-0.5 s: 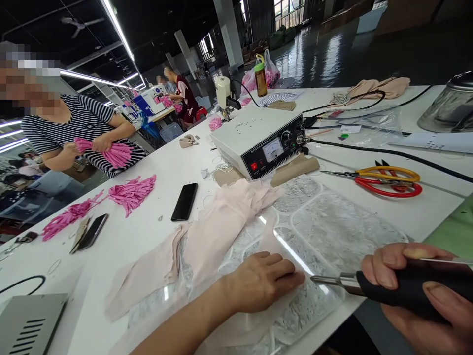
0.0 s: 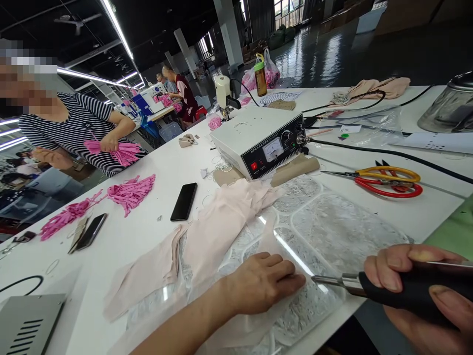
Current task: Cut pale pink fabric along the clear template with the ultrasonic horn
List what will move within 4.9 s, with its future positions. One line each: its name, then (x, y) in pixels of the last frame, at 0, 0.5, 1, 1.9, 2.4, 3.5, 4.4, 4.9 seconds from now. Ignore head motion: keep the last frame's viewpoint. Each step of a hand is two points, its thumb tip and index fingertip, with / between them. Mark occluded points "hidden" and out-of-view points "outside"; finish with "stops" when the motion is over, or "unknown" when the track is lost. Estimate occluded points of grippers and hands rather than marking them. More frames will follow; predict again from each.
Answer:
black handheld ultrasonic horn with metal tip: (421, 288) (418, 288) (418, 289) (414, 292) (411, 291) (415, 295) (413, 293) (398, 284)
right hand: (428, 279)/(415, 258) (430, 283)/(414, 264) (437, 297)/(424, 266) (410, 286)/(414, 286) (404, 282)/(407, 281) (408, 289)/(411, 282) (400, 288)/(400, 284) (383, 275)/(392, 274)

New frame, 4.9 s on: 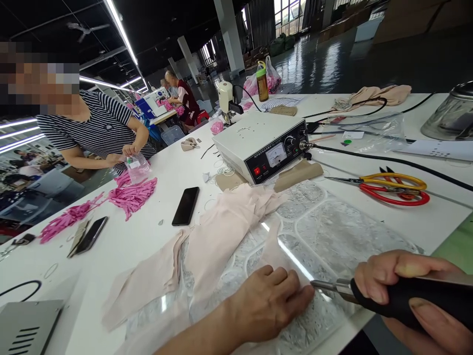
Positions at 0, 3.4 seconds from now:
sheer pale pink fabric piece: (276, 323) (292, 325)
left hand: (299, 302)/(310, 289) (283, 311)/(290, 295)

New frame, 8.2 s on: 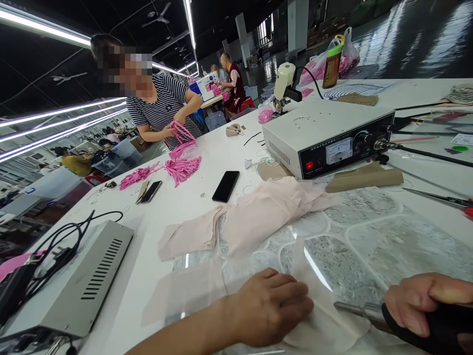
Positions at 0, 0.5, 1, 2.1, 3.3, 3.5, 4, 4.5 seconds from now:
black handheld ultrasonic horn with metal tip: hidden hidden (448, 288) (410, 246) (415, 253) (428, 259) hidden hidden
sheer pale pink fabric piece: (316, 319) (313, 309) (315, 303) (313, 307) stops
left hand: (307, 315)/(311, 307) (303, 291)/(308, 285) (304, 293)/(310, 285) (301, 294)/(311, 285) (302, 294)/(312, 285) (302, 294)/(312, 284) (303, 294)/(311, 286) (300, 294)/(310, 288)

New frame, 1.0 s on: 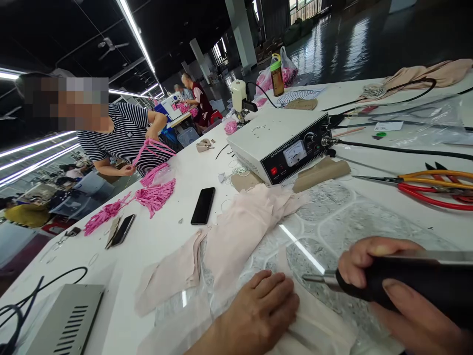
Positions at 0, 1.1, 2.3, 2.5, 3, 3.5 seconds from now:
black handheld ultrasonic horn with metal tip: (399, 281) (361, 246) (366, 253) (376, 257) hidden hidden
right hand: (378, 272)/(379, 260) (317, 238)/(320, 229) (325, 246)/(329, 243) (334, 247)/(337, 245) unknown

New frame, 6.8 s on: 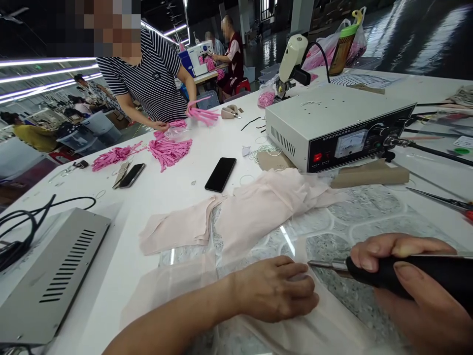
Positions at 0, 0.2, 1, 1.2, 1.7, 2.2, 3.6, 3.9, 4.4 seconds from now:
black handheld ultrasonic horn with metal tip: hidden (418, 282) (429, 291) (436, 301) (439, 300) outside outside stops
sheer pale pink fabric piece: (314, 319) (314, 319) (314, 319) (314, 319) (314, 319) (314, 317) (327, 329) (314, 320) (319, 314)
left hand: (312, 306)/(312, 298) (311, 308)/(313, 298) (311, 307)/(312, 298) (311, 305)/(311, 297) (310, 305)/(308, 296) (309, 311)/(310, 301) outside/(324, 338) outside/(304, 336) outside/(310, 315)

